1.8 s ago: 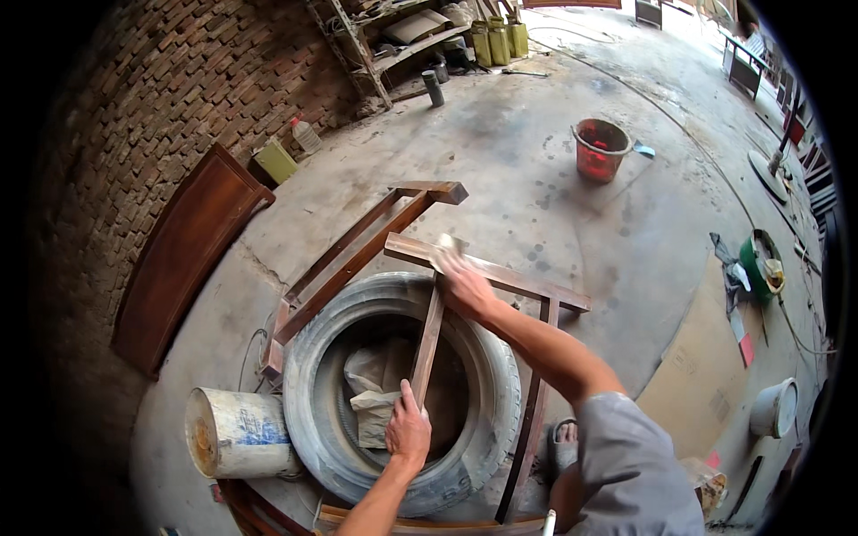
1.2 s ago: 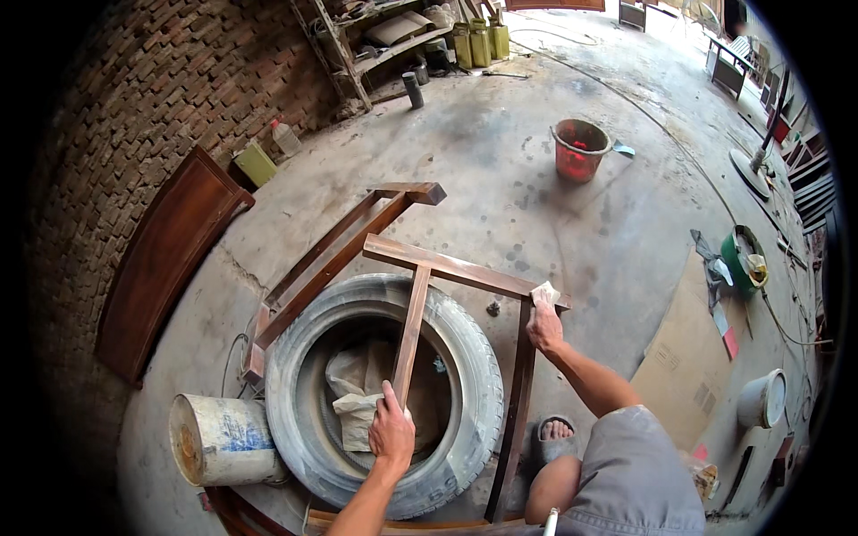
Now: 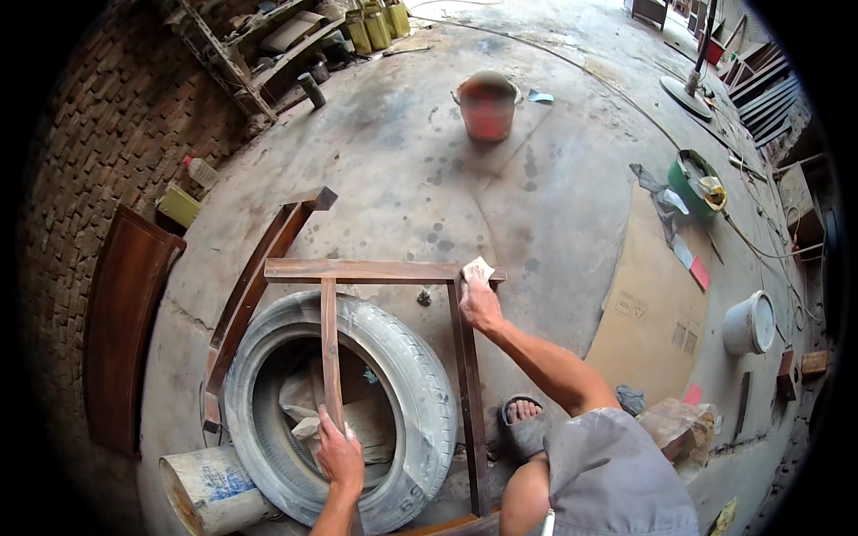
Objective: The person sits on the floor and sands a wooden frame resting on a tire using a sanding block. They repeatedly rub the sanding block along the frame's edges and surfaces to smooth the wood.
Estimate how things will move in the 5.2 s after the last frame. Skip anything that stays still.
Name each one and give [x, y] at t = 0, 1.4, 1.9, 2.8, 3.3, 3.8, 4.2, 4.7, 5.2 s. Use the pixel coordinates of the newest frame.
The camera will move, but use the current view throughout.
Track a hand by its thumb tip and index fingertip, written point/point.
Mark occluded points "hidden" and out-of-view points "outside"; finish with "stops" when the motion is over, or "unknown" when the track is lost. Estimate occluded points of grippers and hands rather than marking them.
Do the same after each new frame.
folded white sandpaper: [477, 269] [444, 260] [418, 260] [489, 267] [502, 280] [496, 276] [451, 330] [425, 448] [416, 415]
left hand: [350, 432]/[318, 406] [348, 430]/[319, 406] [348, 430]/[318, 406] [346, 434]/[316, 409] [347, 431]/[318, 406] [347, 434]/[319, 410] [351, 431]/[318, 407] [399, 447]/[394, 433] [399, 428]/[399, 429]
right hand: [469, 285]/[470, 275] [435, 290]/[437, 271] [431, 287]/[425, 266] [492, 285]/[487, 278] [518, 278]/[506, 275] [505, 274]/[491, 271] [451, 324]/[455, 334] [413, 444]/[425, 429] [424, 405]/[400, 413]

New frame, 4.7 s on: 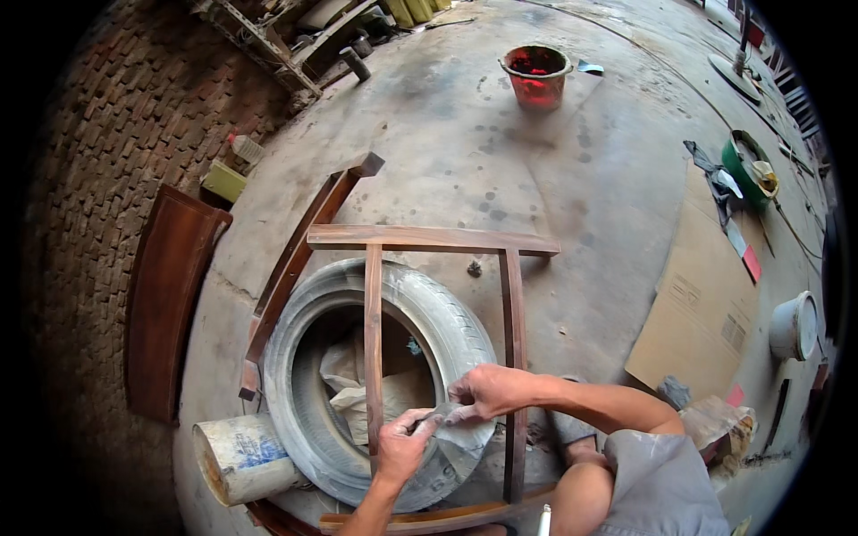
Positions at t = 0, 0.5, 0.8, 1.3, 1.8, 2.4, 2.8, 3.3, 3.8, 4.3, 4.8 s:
folded white sandpaper: [463, 426] [457, 391] [538, 261] [517, 248] [539, 251] [536, 250] [546, 249] [554, 246] [497, 241] [467, 241] [519, 244]
left hand: [437, 423]/[433, 408] [439, 403]/[438, 404] [379, 378]/[352, 351] [380, 382]/[359, 356] stops
right hand: [451, 421]/[465, 406] [466, 380]/[441, 388] [529, 274]/[526, 249] [502, 269]/[508, 243] [521, 259]/[534, 247] [523, 256]/[535, 248] [527, 256]/[541, 243] [539, 246]/[549, 238] [486, 262]/[491, 234] [476, 266]/[465, 238] [516, 264]/[510, 234]

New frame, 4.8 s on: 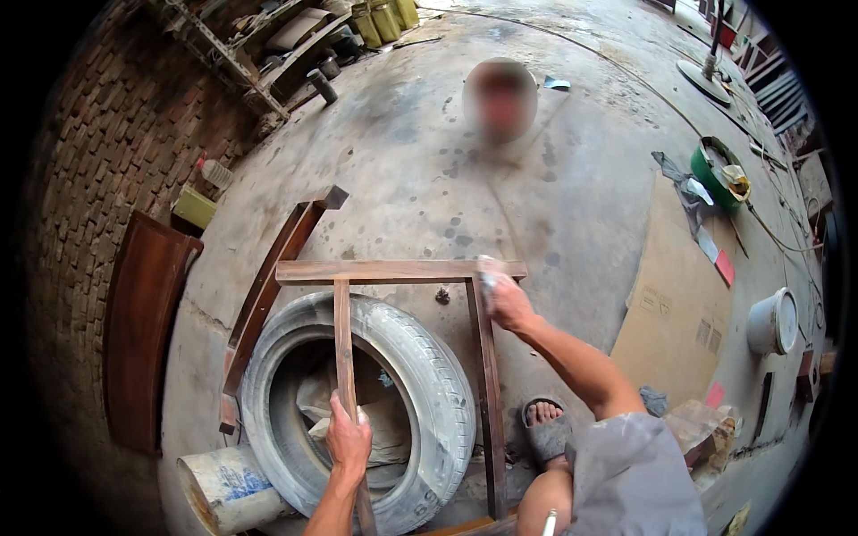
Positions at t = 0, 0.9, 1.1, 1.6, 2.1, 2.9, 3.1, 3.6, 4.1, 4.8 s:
folded white sandpaper: [488, 269] [499, 277] [490, 274] [452, 275] [435, 278] [396, 278] [358, 271] [375, 272] [343, 262] [423, 267]
right hand: [485, 289]/[479, 260] [494, 295]/[491, 267] [487, 297]/[485, 271] [453, 296]/[448, 267] [445, 300]/[434, 271] [412, 298]/[401, 269] [378, 298]/[369, 268] [379, 292]/[372, 260] [355, 290]/[345, 260] [431, 289]/[423, 262]

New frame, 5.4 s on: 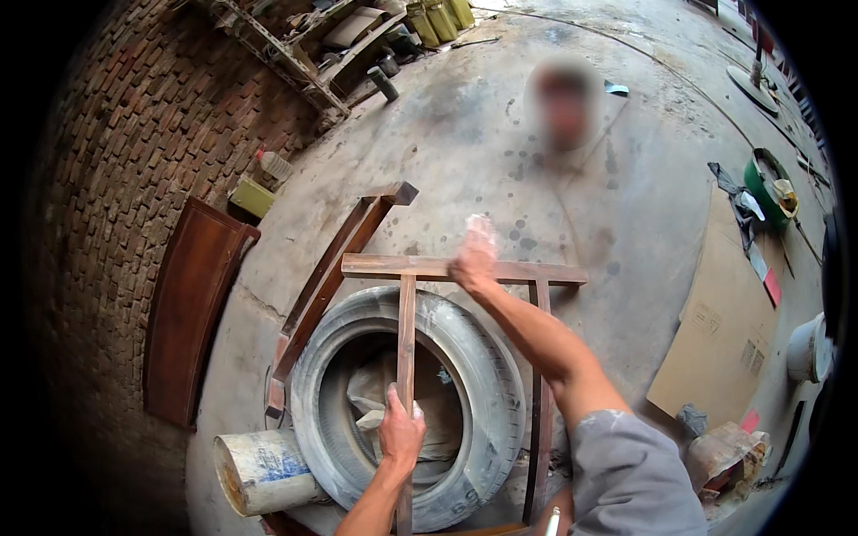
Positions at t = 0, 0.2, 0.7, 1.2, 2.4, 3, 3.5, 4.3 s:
brown wooden frame: [405, 355] [400, 359] [399, 359] [419, 362] [416, 404] stops
folded white sandpaper: [479, 228] [484, 232] [515, 235] [583, 252] [696, 391] stops
white cigarette: [552, 523] [552, 523] [552, 523] [552, 523] [552, 523] [552, 523] [518, 495] [490, 470]
right hand: [461, 245]/[472, 219] [473, 248]/[480, 228] [506, 247]/[510, 233] [574, 253]/[580, 272] [657, 421]/[641, 423] [696, 520]/[680, 530] [705, 501]/[690, 506] [776, 321]/[781, 312]

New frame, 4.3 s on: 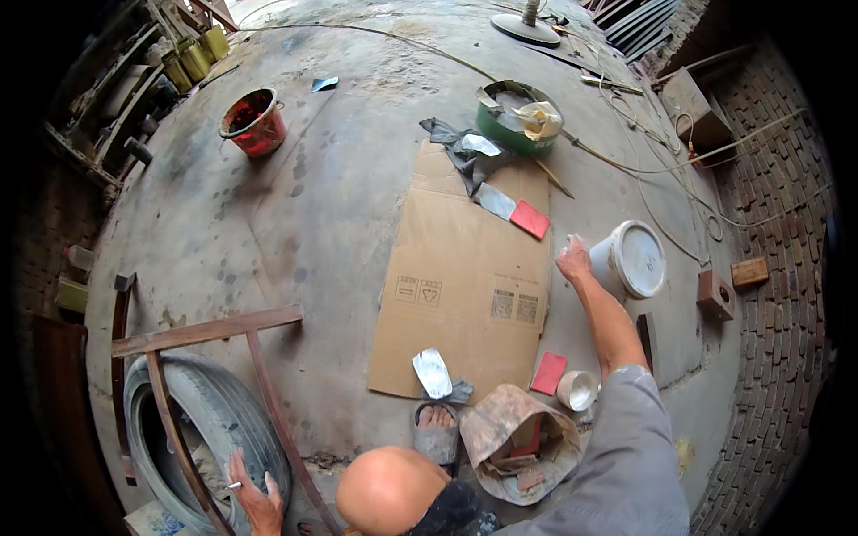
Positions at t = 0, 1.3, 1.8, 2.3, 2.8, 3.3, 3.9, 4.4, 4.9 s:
narrow metal scraper with yellowish handle: [554, 178] [553, 220] [451, 294] [267, 293] [246, 335] [211, 334] stops
white cigarette: [235, 485] [206, 517] [164, 505] [178, 478] [187, 485] stops
left hand: [264, 482]/[235, 453] [234, 508]/[201, 486] [182, 497]/[153, 486] [194, 473]/[173, 466] [191, 471]/[186, 463] [191, 474]/[191, 466] stops
right hand: [563, 248]/[570, 236] [559, 234]/[566, 235] [461, 321]/[454, 307] [294, 324]/[288, 307] [278, 336]/[266, 322] [252, 341]/[224, 326] [245, 339]/[223, 325] stops

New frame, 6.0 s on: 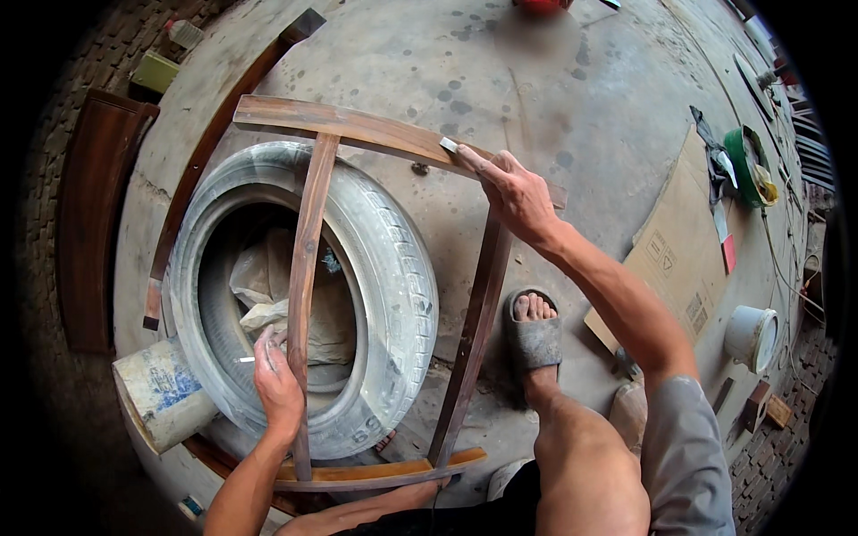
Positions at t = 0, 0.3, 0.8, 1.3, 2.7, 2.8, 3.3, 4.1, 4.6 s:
narrow metal scraper with yellowish handle: [457, 150] [457, 148] [453, 145] [457, 150] [454, 149] [457, 151] [383, 133] [359, 120] [367, 125]
right hand: [483, 178]/[464, 147] [482, 175]/[463, 146] [480, 173]/[460, 144] [482, 177]/[462, 147] [480, 177]/[460, 144] [482, 179]/[463, 146] [415, 156]/[387, 127] [403, 145]/[370, 114] [415, 155]/[377, 120]

